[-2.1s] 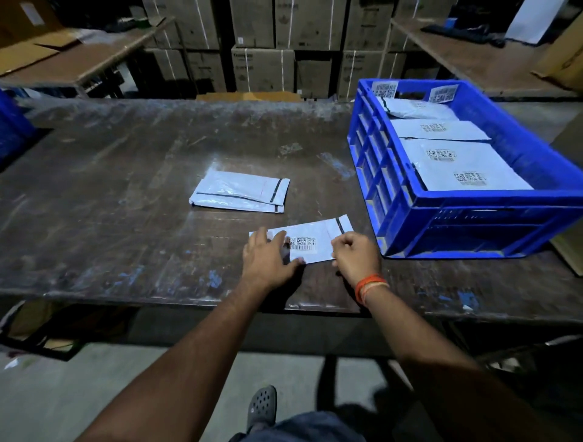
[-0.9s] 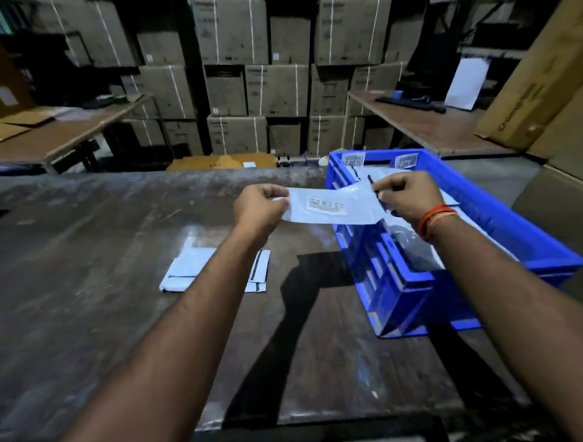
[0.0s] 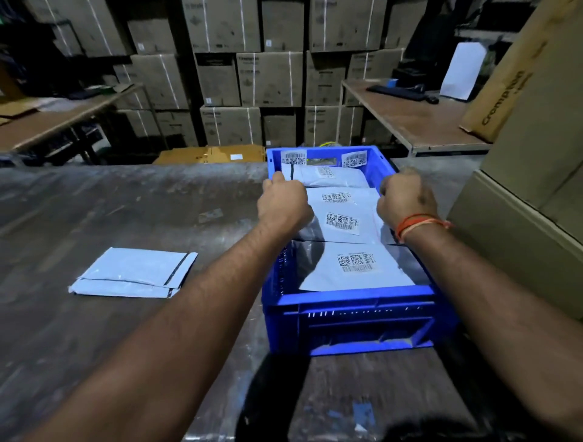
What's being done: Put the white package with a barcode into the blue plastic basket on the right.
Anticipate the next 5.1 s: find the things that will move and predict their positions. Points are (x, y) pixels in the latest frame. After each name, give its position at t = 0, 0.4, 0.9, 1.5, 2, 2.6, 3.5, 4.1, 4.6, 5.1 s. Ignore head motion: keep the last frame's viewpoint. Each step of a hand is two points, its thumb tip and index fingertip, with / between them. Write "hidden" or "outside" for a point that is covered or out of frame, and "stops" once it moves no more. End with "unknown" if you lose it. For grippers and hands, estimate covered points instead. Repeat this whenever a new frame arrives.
white barcode package: (137, 267) (137, 267) (144, 267) (158, 263) (182, 336) (184, 340) (188, 333) (190, 337) (192, 335) (182, 319)
left hand: (303, 203)/(301, 195) (205, 221)/(212, 210) (130, 286)/(142, 273) (122, 258)/(123, 248) (125, 322)/(132, 312) (140, 339)/(135, 322) (166, 367)/(176, 323) (166, 347)/(175, 318) (130, 345)/(140, 318) (116, 333)/(129, 323)
right hand: (388, 198)/(384, 195) (244, 193)/(239, 192) (168, 293)/(164, 279) (187, 236)/(182, 241) (224, 320)/(229, 303) (192, 344)/(209, 317) (212, 346)/(211, 337) (191, 346)/(199, 317) (223, 342)/(238, 316) (212, 332)/(200, 308)

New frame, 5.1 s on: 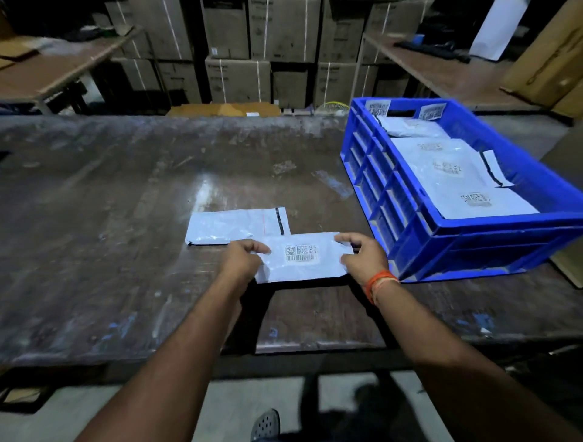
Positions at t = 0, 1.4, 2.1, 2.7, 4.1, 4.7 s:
white barcode package: (302, 255) (467, 199) stops
white barcode package: (237, 225) (237, 225) (241, 222) (241, 222) (275, 255) (274, 256)
left hand: (253, 266)/(267, 256) (427, 166)/(418, 154) (245, 229)/(242, 214) (227, 244)/(227, 219) (257, 243)/(256, 230) (244, 252)/(238, 233)
right hand: (346, 262)/(334, 242) (496, 158)/(486, 157) (277, 218)/(276, 210) (278, 227)/(274, 223) (287, 241)/(287, 226) (300, 250)/(306, 230)

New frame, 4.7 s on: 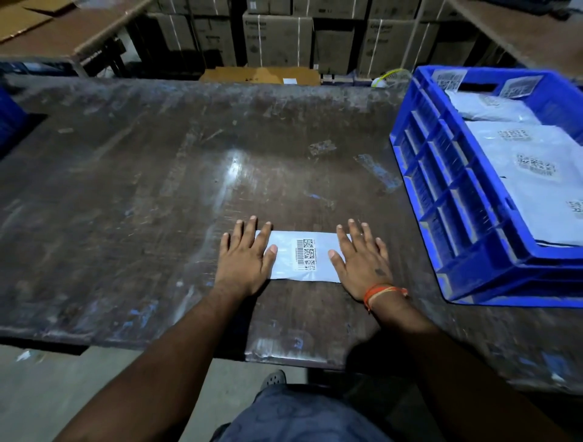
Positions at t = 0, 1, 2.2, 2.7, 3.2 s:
white barcode package: (305, 255) (301, 267) (385, 149) outside outside
left hand: (272, 246)/(266, 223) (255, 234)/(255, 236) (324, 153)/(322, 140) (547, 176)/(540, 158) (557, 204)/(538, 188)
right hand: (335, 251)/(342, 227) (341, 250)/(344, 220) (425, 158)/(424, 142) outside outside

